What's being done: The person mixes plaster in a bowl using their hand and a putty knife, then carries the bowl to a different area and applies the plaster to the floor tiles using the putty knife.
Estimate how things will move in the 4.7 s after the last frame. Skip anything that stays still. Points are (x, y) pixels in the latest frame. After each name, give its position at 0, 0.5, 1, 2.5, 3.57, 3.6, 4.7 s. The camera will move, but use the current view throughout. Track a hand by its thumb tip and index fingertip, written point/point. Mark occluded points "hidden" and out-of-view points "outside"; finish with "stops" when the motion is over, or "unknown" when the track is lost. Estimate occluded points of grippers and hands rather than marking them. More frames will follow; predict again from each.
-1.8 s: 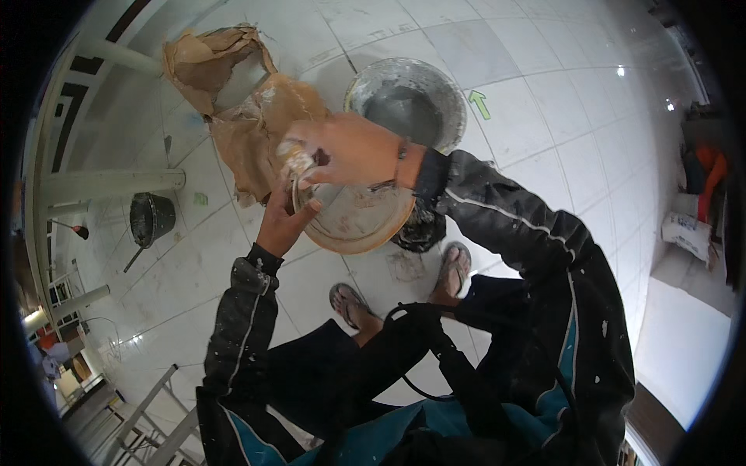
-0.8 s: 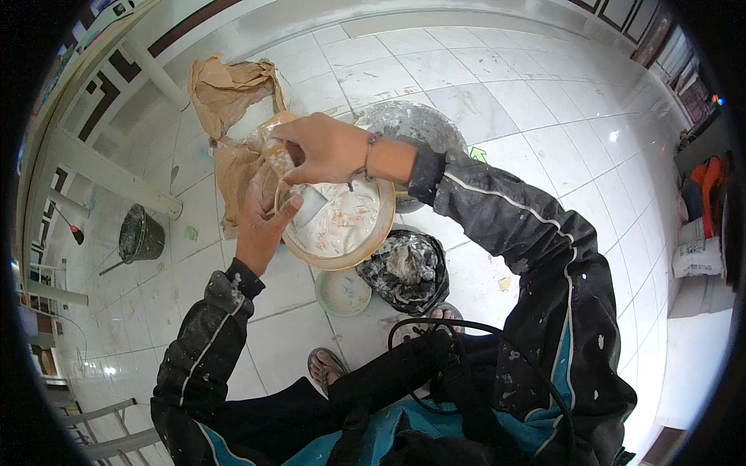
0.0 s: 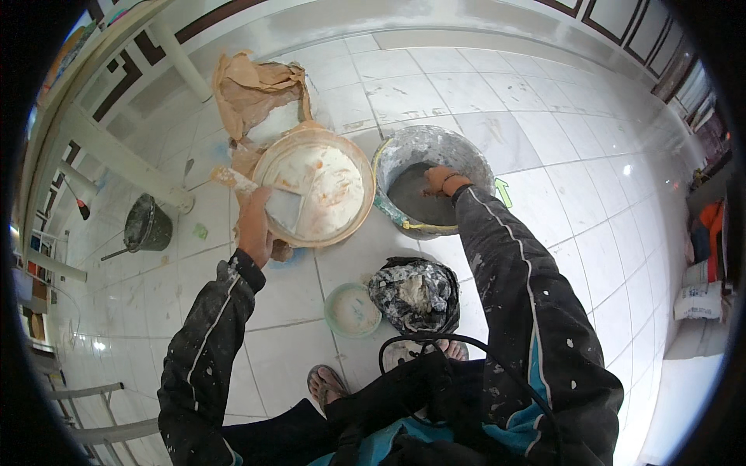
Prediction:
orange plastic mixing bowl: (312, 188) (371, 149) (401, 154) (370, 165) (361, 186) (362, 187) (285, 204)
putty knife with orange handle: (261, 196) (318, 151) (358, 148) (321, 168) (308, 189) (309, 189) (226, 220)
clear plastic cup: hidden (456, 169) (441, 140) (453, 174) hidden hidden hidden
left hand: (263, 190)/(274, 185) (323, 144)/(335, 135) (369, 141)/(366, 134) (325, 158)/(337, 154) (315, 181)/(326, 177) (317, 181)/(327, 177) (230, 209)/(244, 199)
right hand: (424, 193)/(428, 178) (454, 163)/(467, 157) (449, 152)/(462, 133) (458, 185)/(470, 167) (407, 152)/(409, 150) (406, 152)/(409, 150) (430, 206)/(427, 195)

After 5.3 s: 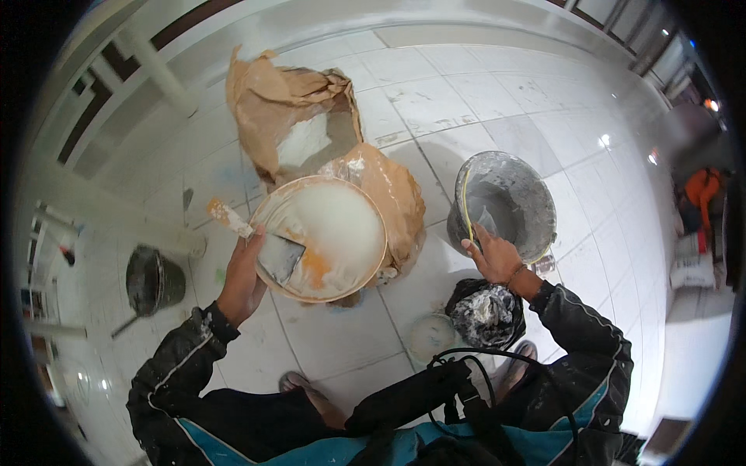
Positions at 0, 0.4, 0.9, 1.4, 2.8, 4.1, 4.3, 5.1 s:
orange plastic mixing bowl: (319, 239) (273, 214) (232, 211) (216, 214) (256, 219) (264, 215) stops
putty knife with orange handle: (256, 239) (218, 206) (184, 222) (172, 234) (217, 246) (226, 239) (223, 242) (223, 245)
grey bucket with yellow handle: (502, 210) (491, 204) (432, 155) stops
left hand: (261, 230)/(271, 221) (222, 202)/(237, 195) (182, 217)/(194, 210) (170, 229)/(181, 222) (216, 237)/(220, 231) (225, 228)/(226, 225) (223, 232)/(223, 229) (224, 232)/(222, 230)
right hand: (469, 242)/(479, 226) (468, 249)/(483, 234) (416, 201)/(421, 193) (295, 153)/(309, 152) (296, 129)/(306, 130) (252, 187)/(251, 173) (265, 161)/(263, 150) (338, 173)/(336, 173)

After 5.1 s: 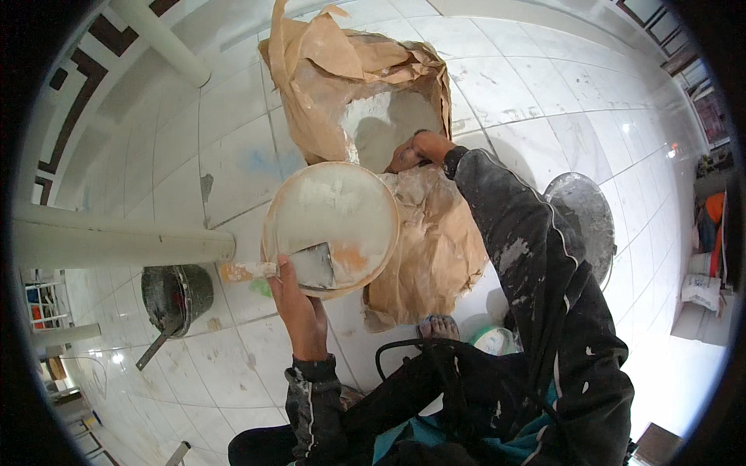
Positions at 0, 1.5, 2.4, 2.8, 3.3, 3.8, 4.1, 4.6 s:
right hand: (407, 162)/(403, 160) (356, 232)/(337, 218) (420, 163)/(416, 160) (394, 163)/(393, 160) (370, 131)/(383, 124) (303, 191)/(301, 175) (394, 132)/(391, 121) (408, 164)/(400, 158)

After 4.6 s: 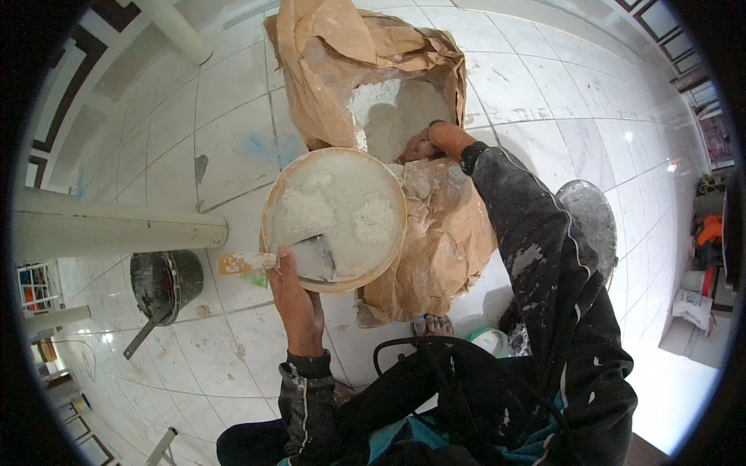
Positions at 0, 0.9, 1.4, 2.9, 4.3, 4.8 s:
right hand: (408, 158)/(399, 151) (370, 132)/(385, 124) (351, 126)/(353, 116) (338, 221)/(345, 206) (358, 171)/(353, 170) (351, 168)/(338, 152)

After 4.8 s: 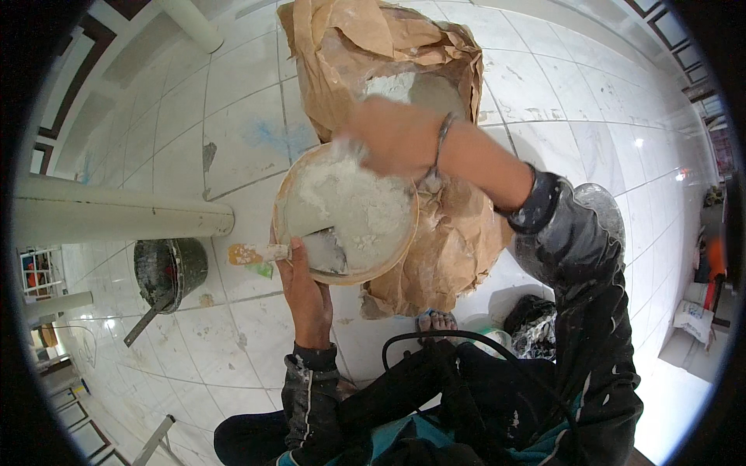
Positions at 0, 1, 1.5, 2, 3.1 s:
right hand: (364, 159)/(351, 141) (404, 124)/(401, 122) (338, 151)/(347, 140) (379, 121)/(380, 124) (391, 103)/(395, 105)

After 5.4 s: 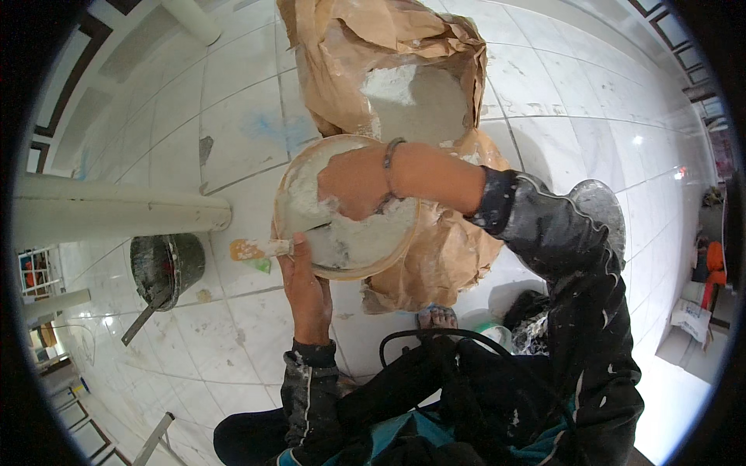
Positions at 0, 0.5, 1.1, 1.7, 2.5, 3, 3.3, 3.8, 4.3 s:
right hand: (351, 205)/(342, 199) (407, 210)/(412, 198) (402, 189)/(401, 176) (400, 124)/(396, 110) (407, 142)/(400, 137) (409, 103)/(414, 106) (339, 132)/(346, 129) (332, 143)/(310, 123) (402, 113)/(389, 97)

